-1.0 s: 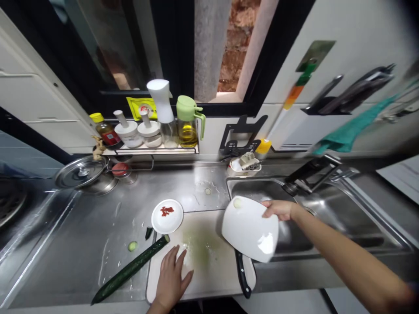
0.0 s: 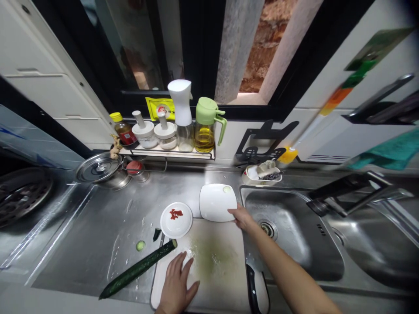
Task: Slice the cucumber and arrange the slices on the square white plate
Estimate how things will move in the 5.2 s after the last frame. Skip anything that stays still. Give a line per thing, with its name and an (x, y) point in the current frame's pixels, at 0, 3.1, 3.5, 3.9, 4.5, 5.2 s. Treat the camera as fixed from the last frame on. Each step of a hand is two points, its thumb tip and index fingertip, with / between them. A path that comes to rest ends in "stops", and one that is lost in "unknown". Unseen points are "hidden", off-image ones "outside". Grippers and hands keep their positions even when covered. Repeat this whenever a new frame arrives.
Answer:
long green cucumber: (139, 269) (137, 270) (178, 284) (183, 284) stops
black-handled kitchen knife: (250, 268) (250, 268) (252, 258) (253, 257) (237, 270) (235, 284)
left hand: (193, 279)/(192, 258) (167, 255)/(167, 244) (207, 268)/(211, 255) (214, 265)/(214, 252) (218, 261)/(222, 255) (217, 263)/(222, 257)
right hand: (226, 210)/(226, 203) outside (248, 267)/(248, 259) (253, 269)/(252, 254) (244, 289)/(235, 271) outside/(233, 286)

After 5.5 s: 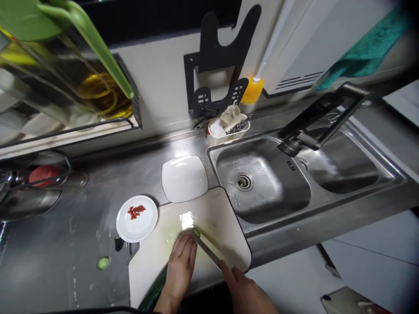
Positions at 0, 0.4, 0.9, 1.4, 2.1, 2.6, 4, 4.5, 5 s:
black-handled kitchen knife: (218, 262) (220, 262) (219, 262) (216, 258) (211, 252) (206, 246) (218, 261) (214, 257) (210, 252)
right hand: (244, 292)/(217, 263) (244, 290)/(219, 262) (244, 285)/(218, 262) (238, 280)/(217, 259) (229, 270)/(211, 254) (219, 258)/(207, 246) (242, 281)/(219, 262) (235, 274)/(217, 260) (226, 267)/(211, 254)

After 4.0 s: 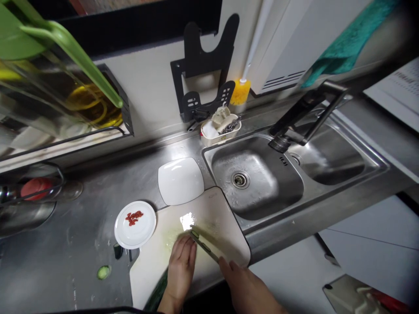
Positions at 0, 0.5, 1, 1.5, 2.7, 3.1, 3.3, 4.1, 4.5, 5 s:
black-handled kitchen knife: (218, 260) (214, 256) (210, 251) (206, 248) (218, 262) (216, 259) (215, 258) (210, 250) (212, 252) (219, 263)
round cucumber slice: hidden hidden hidden (196, 231) (207, 251) (205, 246) (204, 244) (198, 233) (199, 236) (209, 250)
right hand: (241, 277)/(219, 260) (234, 271)/(216, 259) (226, 265)/(211, 254) (220, 259)/(208, 249) (240, 278)/(220, 264) (236, 273)/(217, 261) (233, 272)/(215, 260) (224, 262)/(211, 254) (230, 268)/(212, 255) (241, 283)/(219, 265)

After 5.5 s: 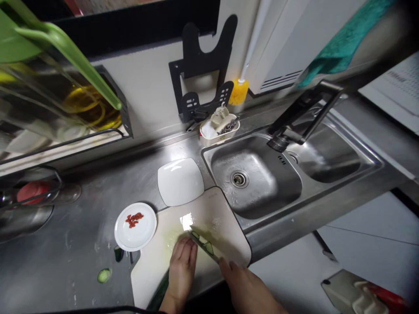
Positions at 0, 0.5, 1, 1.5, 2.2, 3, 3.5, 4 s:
black-handled kitchen knife: (218, 261) (214, 257) (211, 253) (215, 253) (221, 264) (220, 263) (216, 259) (213, 255)
round cucumber slice: (209, 248) (204, 242) (204, 232) (209, 226) stops
right hand: (239, 275)/(219, 263) (232, 271)/(216, 262) (226, 264)/(212, 254) (231, 263)/(215, 253) (244, 284)/(221, 264) (241, 281)/(222, 270) (236, 275)/(218, 267) (230, 270)/(213, 261)

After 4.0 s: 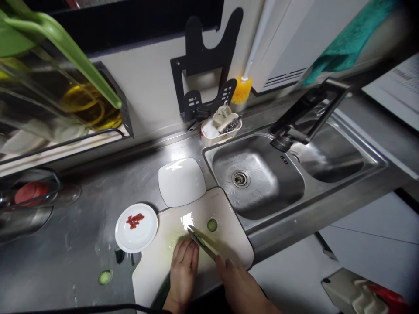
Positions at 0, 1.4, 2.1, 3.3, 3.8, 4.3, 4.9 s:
black-handled kitchen knife: (215, 257) (224, 268) hidden (213, 253) (222, 257) (225, 270) (225, 269)
round cucumber slice: hidden hidden hidden (203, 238) (208, 225) stops
right hand: (234, 273)/(216, 263) (248, 289)/(225, 271) unknown

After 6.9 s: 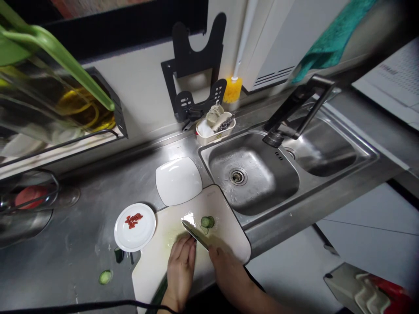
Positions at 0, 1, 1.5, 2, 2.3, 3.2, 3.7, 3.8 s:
black-handled kitchen knife: hidden (222, 264) (217, 261) (214, 256) (211, 254) (217, 253) (222, 265) (222, 266)

